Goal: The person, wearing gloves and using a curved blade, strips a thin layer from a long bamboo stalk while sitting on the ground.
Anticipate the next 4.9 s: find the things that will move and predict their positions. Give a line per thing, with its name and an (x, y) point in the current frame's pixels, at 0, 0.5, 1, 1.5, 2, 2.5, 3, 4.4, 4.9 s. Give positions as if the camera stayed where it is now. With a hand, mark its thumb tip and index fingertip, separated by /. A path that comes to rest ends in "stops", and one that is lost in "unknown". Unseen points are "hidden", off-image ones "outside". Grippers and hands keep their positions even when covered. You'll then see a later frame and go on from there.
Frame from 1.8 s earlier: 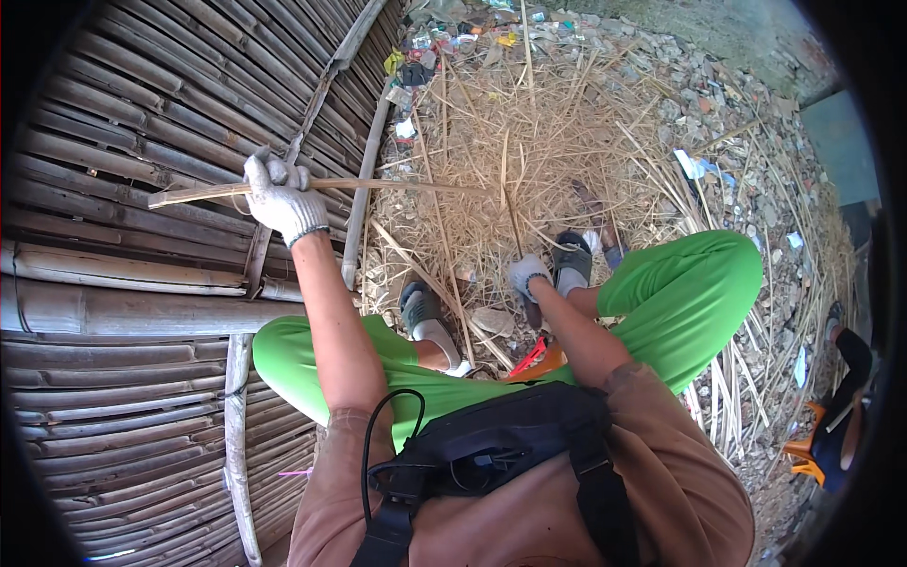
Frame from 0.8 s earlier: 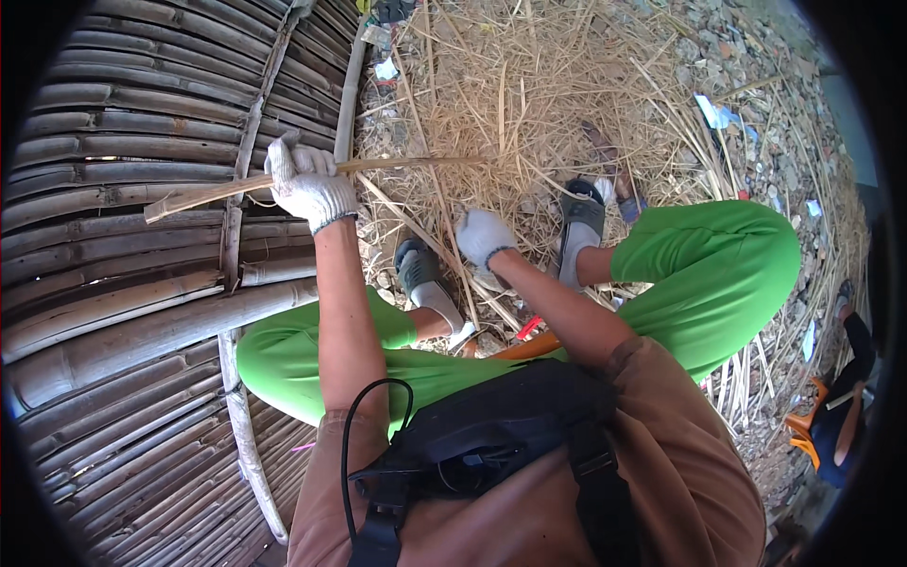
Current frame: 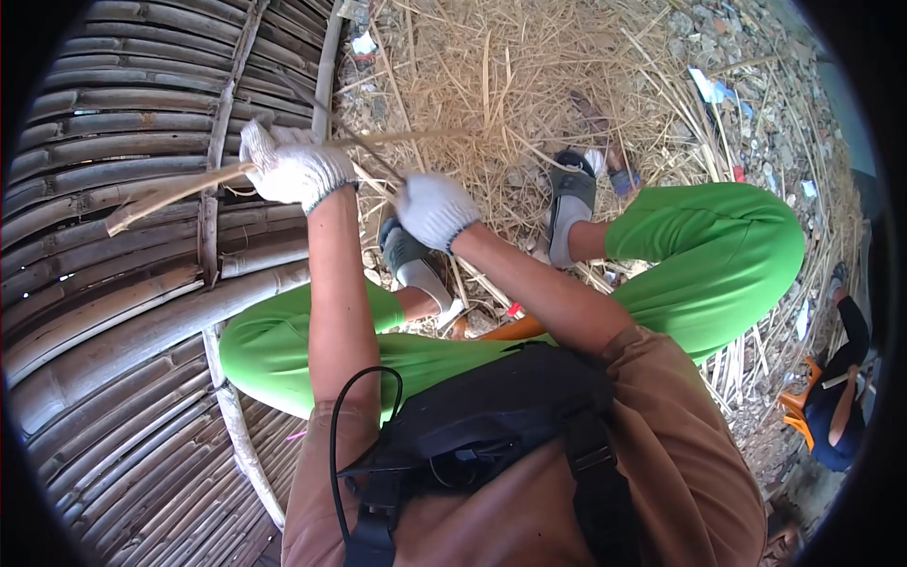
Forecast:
long bamboo strip: (295, 153) (299, 153) (320, 134) (320, 135) (327, 129) (323, 140) (312, 143) (319, 138) (318, 138)
curved knife with dark handle: (394, 176) (441, 190) (477, 185) (483, 187) (515, 192) (495, 180) (466, 181) (446, 177) (450, 180)
left hand: (259, 129)/(267, 133) (256, 123)/(265, 127) (274, 118)/(296, 107) (274, 129)/(289, 116) (278, 117)/(289, 103) (276, 140)/(288, 127) (261, 141)/(270, 125) (265, 124)/(269, 117) (269, 115)/(271, 121)
right hand: (401, 196)/(415, 203) (437, 193)/(443, 202) (463, 188)/(474, 194) (463, 191)/(472, 199) (495, 205)/(502, 207) (484, 191)/(493, 200) (457, 199)/(460, 201) (439, 181)/(443, 189) (442, 184)/(445, 191)

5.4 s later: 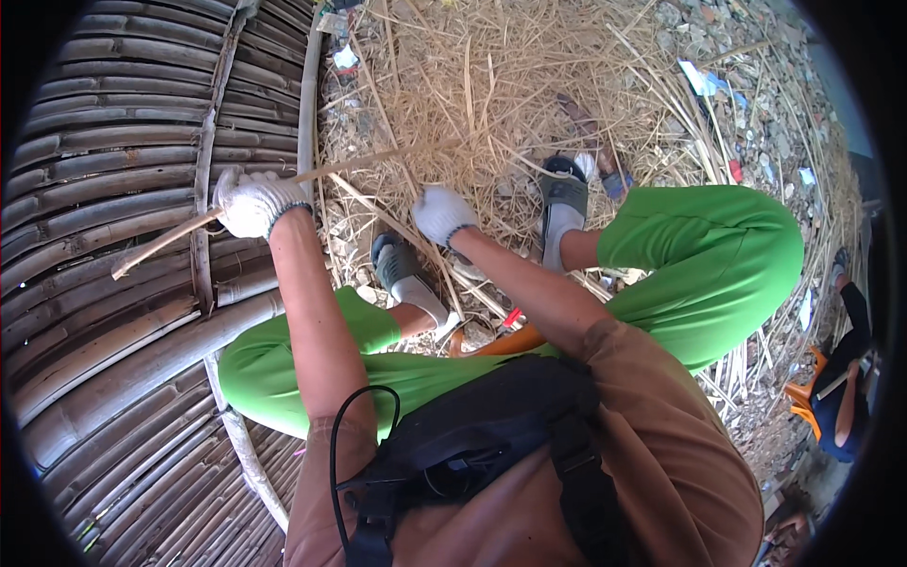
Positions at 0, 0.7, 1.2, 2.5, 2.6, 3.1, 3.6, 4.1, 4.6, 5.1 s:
long bamboo strip: (289, 180) (277, 153) (279, 164) (278, 174) (284, 173) (302, 152) (295, 148) (207, 147) (231, 118) (238, 172)
curved knife with dark handle: (424, 196) (415, 187) (463, 196) (419, 193) (494, 194) (507, 191) (505, 183) (604, 104) (647, 103) (647, 103)
left hand: (231, 178)/(239, 172) (223, 126)/(231, 146) (218, 149)/(230, 163) (222, 156)/(233, 173) (224, 160)/(235, 167) (250, 138)/(261, 131) (251, 135)/(261, 118) (122, 156)/(142, 117) (69, 177)/(76, 138) unknown
right hand: (420, 200)/(428, 202) (414, 195)/(419, 198) (451, 206)/(457, 201) (429, 205)/(434, 204) (479, 211)/(485, 210) (486, 210)/(491, 209) (499, 213)/(504, 211) (594, 102)/(611, 97) (435, 180)/(442, 125) (462, 214)/(477, 206)

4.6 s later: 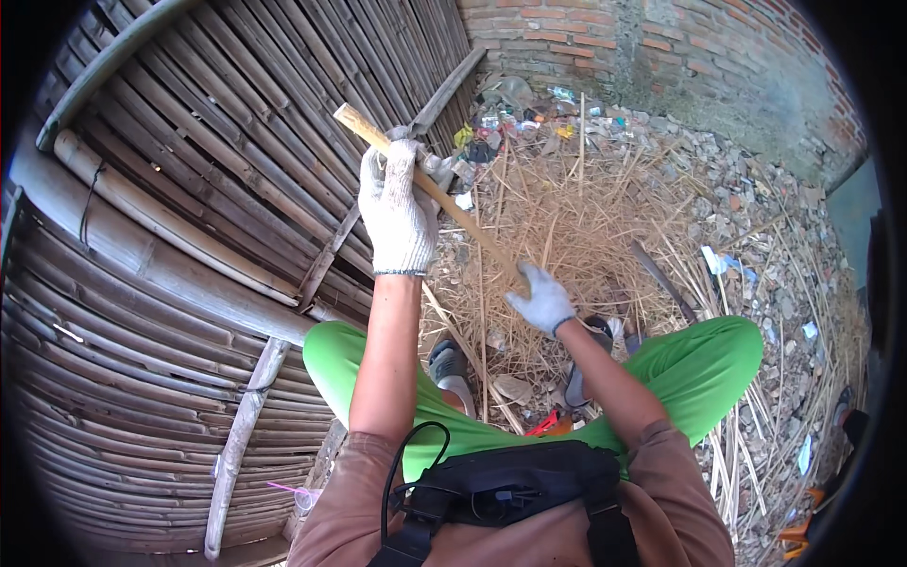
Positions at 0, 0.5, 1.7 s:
long bamboo strip: (437, 194) (422, 224) (507, 275)
left hand: (402, 147)/(403, 136) (289, 103)/(302, 95) (501, 302)/(504, 306)
right hand: (511, 297)/(525, 265) (515, 336)/(526, 337) (546, 371)/(554, 366)

